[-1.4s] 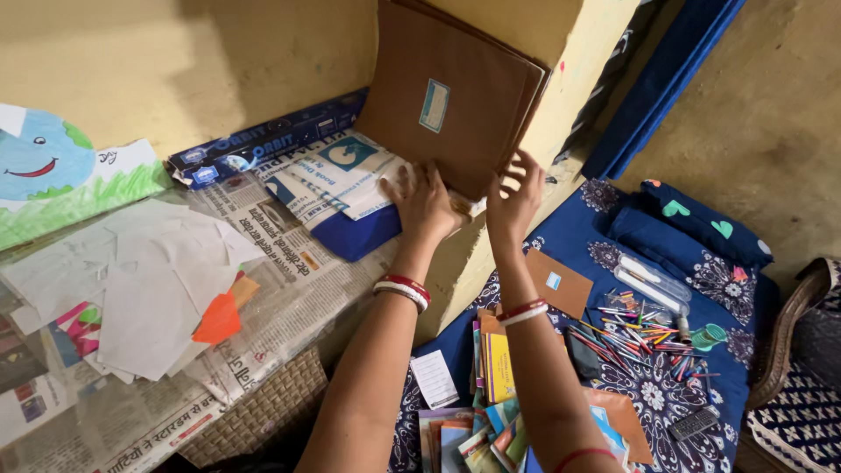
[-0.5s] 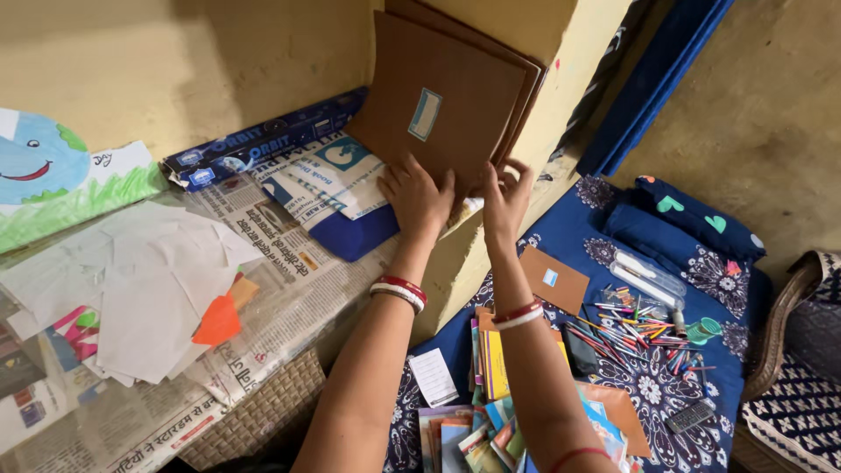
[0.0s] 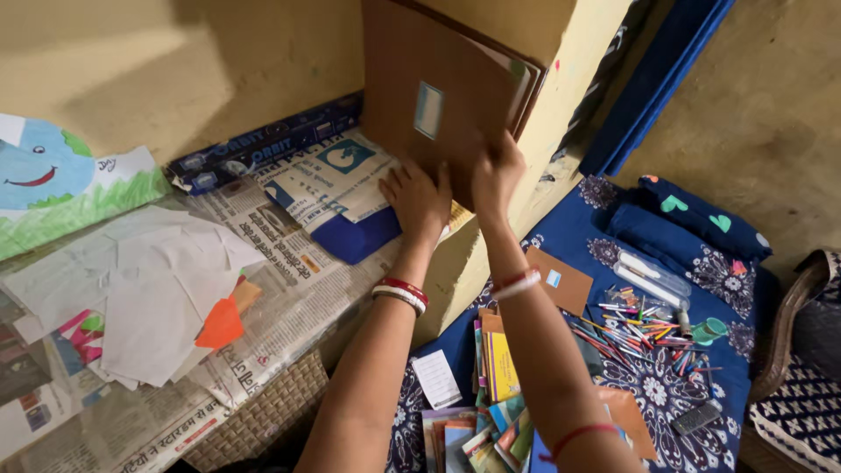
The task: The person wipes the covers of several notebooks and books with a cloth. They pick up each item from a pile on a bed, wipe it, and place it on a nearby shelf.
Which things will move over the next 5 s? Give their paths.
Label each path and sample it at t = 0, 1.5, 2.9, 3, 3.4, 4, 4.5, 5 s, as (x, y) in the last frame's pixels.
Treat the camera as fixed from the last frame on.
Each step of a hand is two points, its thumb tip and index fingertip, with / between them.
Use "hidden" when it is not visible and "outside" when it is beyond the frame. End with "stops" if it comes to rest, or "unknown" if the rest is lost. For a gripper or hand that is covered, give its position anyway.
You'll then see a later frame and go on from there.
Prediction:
brown notebook with green inner cover: (436, 100) (628, 191) (517, 108) (519, 110) (522, 113) (522, 113) hidden hidden
left hand: (446, 166)/(401, 155) (487, 162)/(450, 118) (503, 166)/(464, 111) (503, 171)/(468, 110) (508, 168)/(465, 111) (534, 229)/(483, 170) (504, 325)/(504, 304) (469, 376)/(474, 368)
right hand: (482, 140)/(484, 127) (649, 274)/(671, 271) (507, 163)/(508, 162) (512, 175)/(511, 172) (511, 193)/(510, 188) (536, 225)/(533, 219) (595, 323)/(586, 318) (615, 412)/(605, 407)

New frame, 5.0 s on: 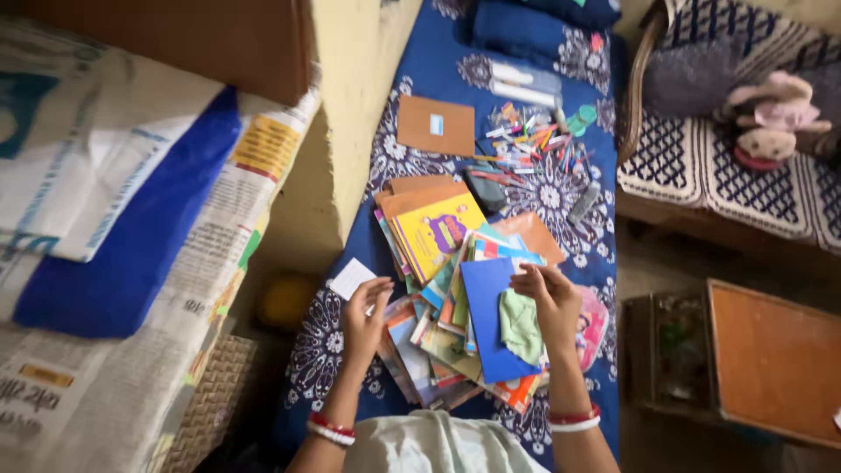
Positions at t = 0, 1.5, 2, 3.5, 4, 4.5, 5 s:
yellow Writing Wizards book: (440, 233) (440, 233) (440, 233) (374, 297) (352, 300) stops
left hand: (384, 292)/(387, 281) (451, 234)/(449, 228) (416, 228)/(404, 209) (351, 305)/(341, 286) (408, 249)/(403, 230) (407, 228)/(398, 215) (422, 220)/(428, 209)
right hand: (533, 271)/(523, 268) (479, 192)/(474, 188) (437, 236)/(441, 228) (455, 278)/(453, 267) (438, 248)/(437, 234) (413, 267)/(425, 248) (431, 271)/(433, 252)

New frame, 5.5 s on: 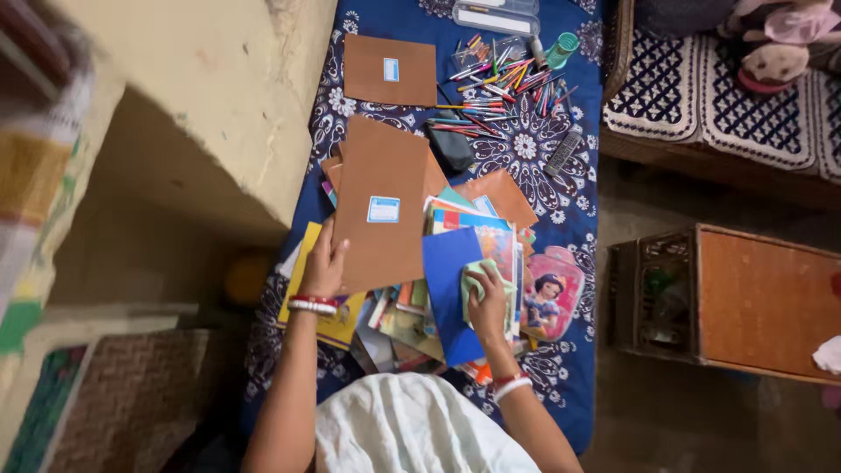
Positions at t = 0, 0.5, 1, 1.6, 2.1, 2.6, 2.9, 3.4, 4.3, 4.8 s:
brown-covered notebook with blue label: (380, 206) (376, 289) (389, 314) (386, 375) (366, 328) (347, 402) (401, 427) (368, 438) (333, 400) (334, 406)
light green cloth: (481, 286) (489, 303) (343, 375) (435, 281) (456, 329) (369, 439) (351, 392) (414, 295) (456, 345) (459, 380)
left hand: (346, 243)/(336, 212) (347, 334)/(322, 294) (346, 381)/(323, 340) (351, 427)/(328, 375) (313, 380)/(291, 343) (288, 409)/(312, 370) (316, 424)/(355, 380) (302, 433)/(348, 391) (246, 425)/(279, 373) (190, 439)/(257, 394)
right hand: (471, 289)/(466, 273) (494, 306)/(494, 295) (354, 419)/(330, 389) (418, 292)/(445, 248) (439, 336)/(434, 319) outside/(365, 459) (350, 430)/(339, 382) (415, 300)/(417, 269) (451, 327)/(463, 289) (474, 355)/(452, 343)

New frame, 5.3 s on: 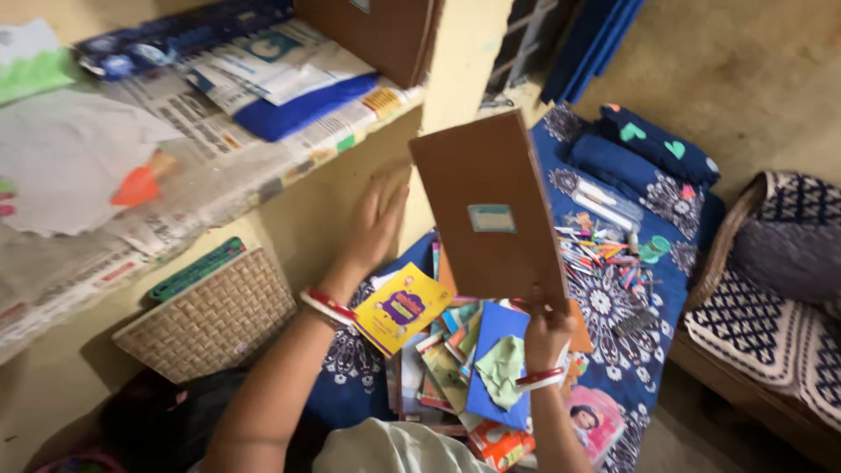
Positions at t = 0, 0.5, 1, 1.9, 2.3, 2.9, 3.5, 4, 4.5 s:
brown-covered notebook with blue label: (489, 213) (451, 42) outside stops
left hand: (402, 189)/(397, 165) (383, 150)/(341, 84) (349, 152)/(342, 89) (349, 154)/(344, 86) (345, 141)/(340, 87) (346, 137)/(340, 88) (342, 134)/(339, 87) (351, 133)/(340, 85) (360, 153)/(344, 85)
right hand: (540, 295)/(540, 285) (522, 123)/(528, 111) (444, 15)/(445, 14) (423, 2)/(452, 10) (429, 52)/(435, 53) (427, 75)/(432, 68) (388, 99)/(389, 79) (364, 122)/(362, 97) (418, 190)/(411, 177)

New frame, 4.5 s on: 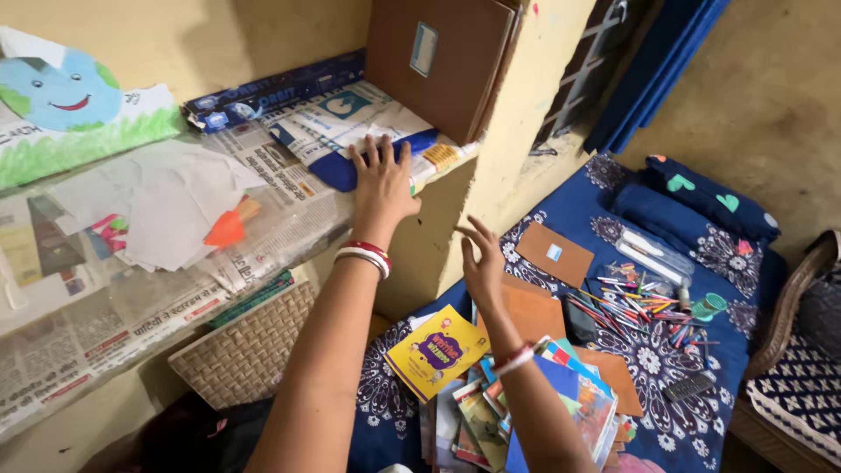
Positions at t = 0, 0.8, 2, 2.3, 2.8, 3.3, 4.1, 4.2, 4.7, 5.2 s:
glossy brown notebook with blue label: (555, 254) (555, 254) (555, 254) (555, 254) (555, 254) (555, 254) (536, 327) (523, 341) (487, 340) (485, 339)
light green cloth: (548, 423) (548, 423) (548, 423) (548, 423) (548, 423) (548, 423) (548, 423) (548, 423) (549, 418) (575, 388)
left hand: (412, 202)/(402, 140) (451, 207)/(448, 161) (512, 353)/(514, 338) (527, 345)/(522, 327) (532, 321)/(530, 295) (534, 312)/(531, 288) (483, 304)/(502, 312) (484, 321)/(499, 328) (466, 340)/(473, 339) (453, 345)/(470, 343)
right hand: (466, 239)/(459, 226) (579, 357)/(575, 346) (575, 353)/(571, 347) (567, 322)/(565, 315) (562, 288)/(558, 285) (555, 279)/(552, 280) (574, 370)/(577, 368) (565, 383)/(567, 383) (551, 408)/(556, 393) (568, 410)/(576, 390)

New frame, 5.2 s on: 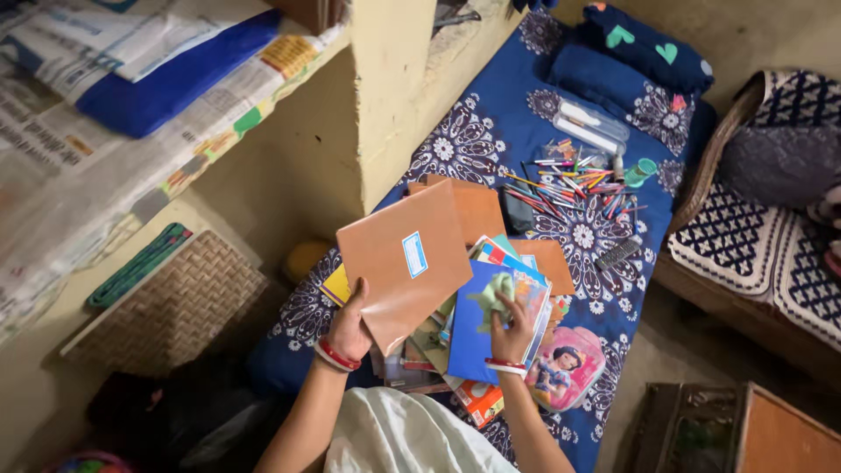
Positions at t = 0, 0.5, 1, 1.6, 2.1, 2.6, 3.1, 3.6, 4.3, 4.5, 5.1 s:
glossy brown notebook with blue label: (407, 260) (434, 273) (419, 304) (416, 258) (381, 289) (419, 321) (411, 313) (423, 276) (434, 258) (456, 224) (425, 18)
light green cloth: (495, 297) (405, 333) (457, 267) (496, 314) (367, 398) (361, 336) (448, 297) (491, 330) (483, 403) stops
left hand: (360, 281)/(384, 271) (362, 304)/(396, 287) (342, 326)/(390, 318) (317, 282)/(338, 269) (324, 283)/(347, 274) (354, 307)/(399, 292) (357, 305)/(400, 294) (403, 297)/(409, 278) (414, 328)/(451, 318) (371, 283)/(403, 252) (273, 103)/(205, 34)
right hand: (494, 315)/(501, 295) (380, 347)/(373, 301) (437, 260)/(454, 226) (483, 301)/(477, 287) (397, 408)/(375, 362) (368, 309)/(361, 267) (451, 261)/(453, 245) (488, 306)/(494, 295) (512, 299)/(503, 280) (518, 280)/(520, 267) (485, 121)/(494, 107)

